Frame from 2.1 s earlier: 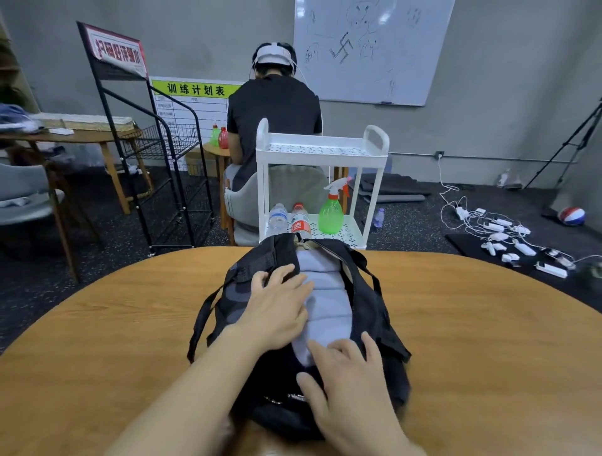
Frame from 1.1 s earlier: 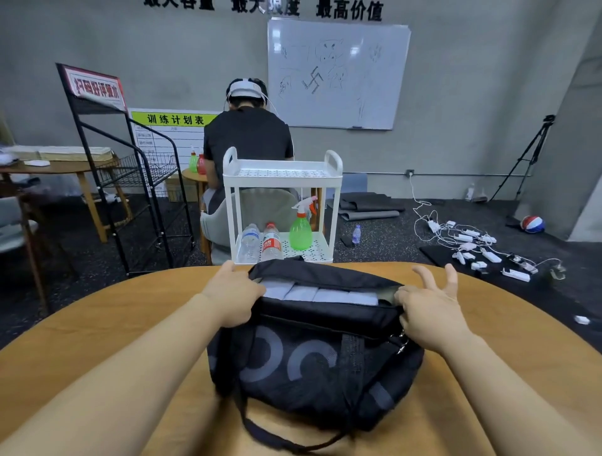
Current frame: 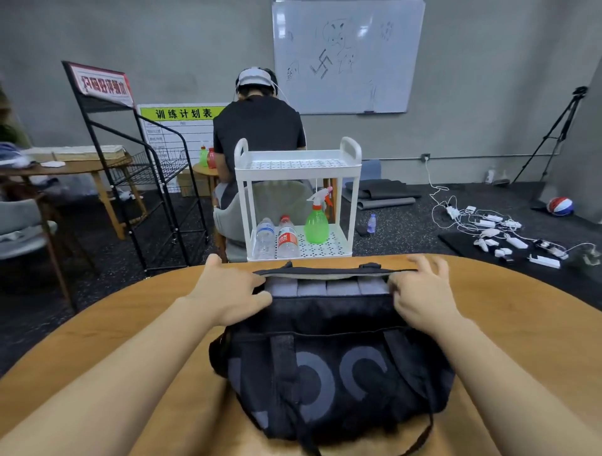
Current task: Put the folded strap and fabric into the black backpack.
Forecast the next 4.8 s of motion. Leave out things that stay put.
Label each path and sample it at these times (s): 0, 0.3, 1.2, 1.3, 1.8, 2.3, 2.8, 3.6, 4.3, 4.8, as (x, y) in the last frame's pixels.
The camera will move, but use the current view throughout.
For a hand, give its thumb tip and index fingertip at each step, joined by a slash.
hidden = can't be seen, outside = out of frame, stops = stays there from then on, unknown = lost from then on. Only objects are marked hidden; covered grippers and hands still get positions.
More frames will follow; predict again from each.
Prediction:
black duffel bag: (331, 352) (336, 351) (338, 349) (335, 347) (335, 351) (344, 355) (337, 357) (336, 353) (336, 356) (331, 356)
light blue-grey folded fabric: (325, 287) (315, 291) (336, 295) (334, 293) (330, 295) hidden hidden hidden hidden hidden
left hand: (267, 283)/(250, 295) (267, 293)/(268, 283) (262, 296)/(268, 274) (257, 300)/(265, 281) (241, 292)/(240, 297) (244, 298)/(238, 277) (230, 323)/(223, 289) (216, 333)/(224, 293) (225, 312)/(214, 313) (228, 310)/(230, 299)
right hand: (400, 287)/(392, 290) (330, 302)/(346, 289) (269, 309)/(270, 294) (272, 298)/(278, 292) (418, 306)/(420, 307) (423, 283)/(430, 295) (276, 288)/(274, 283) (222, 331)/(223, 324) (240, 326)/(235, 317) (310, 288)/(303, 291)

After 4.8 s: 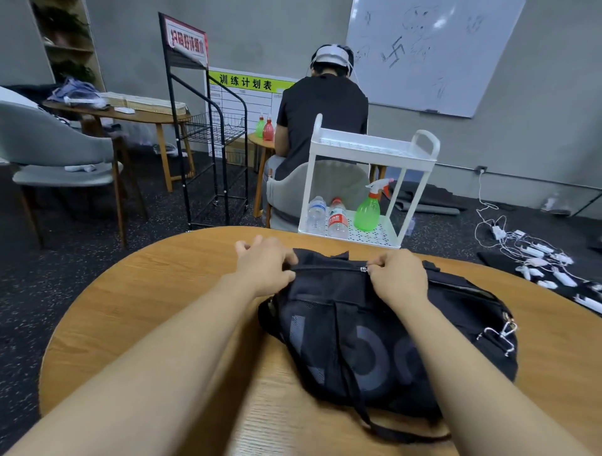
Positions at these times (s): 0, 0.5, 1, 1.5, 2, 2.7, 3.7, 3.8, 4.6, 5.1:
black duffel bag: (388, 331) (397, 335) (395, 339) (397, 335) (398, 337) (394, 336) (403, 296) (403, 278) (424, 125) (411, 45)
left hand: (297, 268)/(298, 259) (339, 257)/(344, 265) (386, 284)/(392, 275) (404, 271)/(401, 275) (404, 275)/(406, 281) (381, 272)/(346, 272) (391, 196)/(354, 207) (396, 177)/(348, 196) (403, 58)/(365, 64) outside
right hand: (378, 265)/(369, 267) (430, 266)/(425, 271) (500, 280)/(485, 287) (531, 287)/(521, 289) (452, 287)/(457, 266) (436, 278)/(454, 290) (462, 211)/(496, 232) (460, 192)/(491, 212) (468, 69)/(502, 80) outside

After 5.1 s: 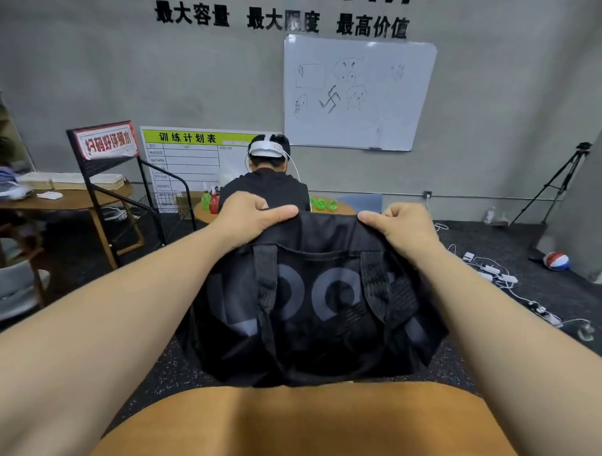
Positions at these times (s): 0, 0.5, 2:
black duffel bag: (312, 301) (304, 255) (308, 268)
left hand: (295, 207)/(257, 216) (289, 195)/(264, 207) (297, 260)/(287, 233)
right hand: (359, 211)/(391, 227) (335, 196)/(354, 208) (320, 253)/(336, 236)

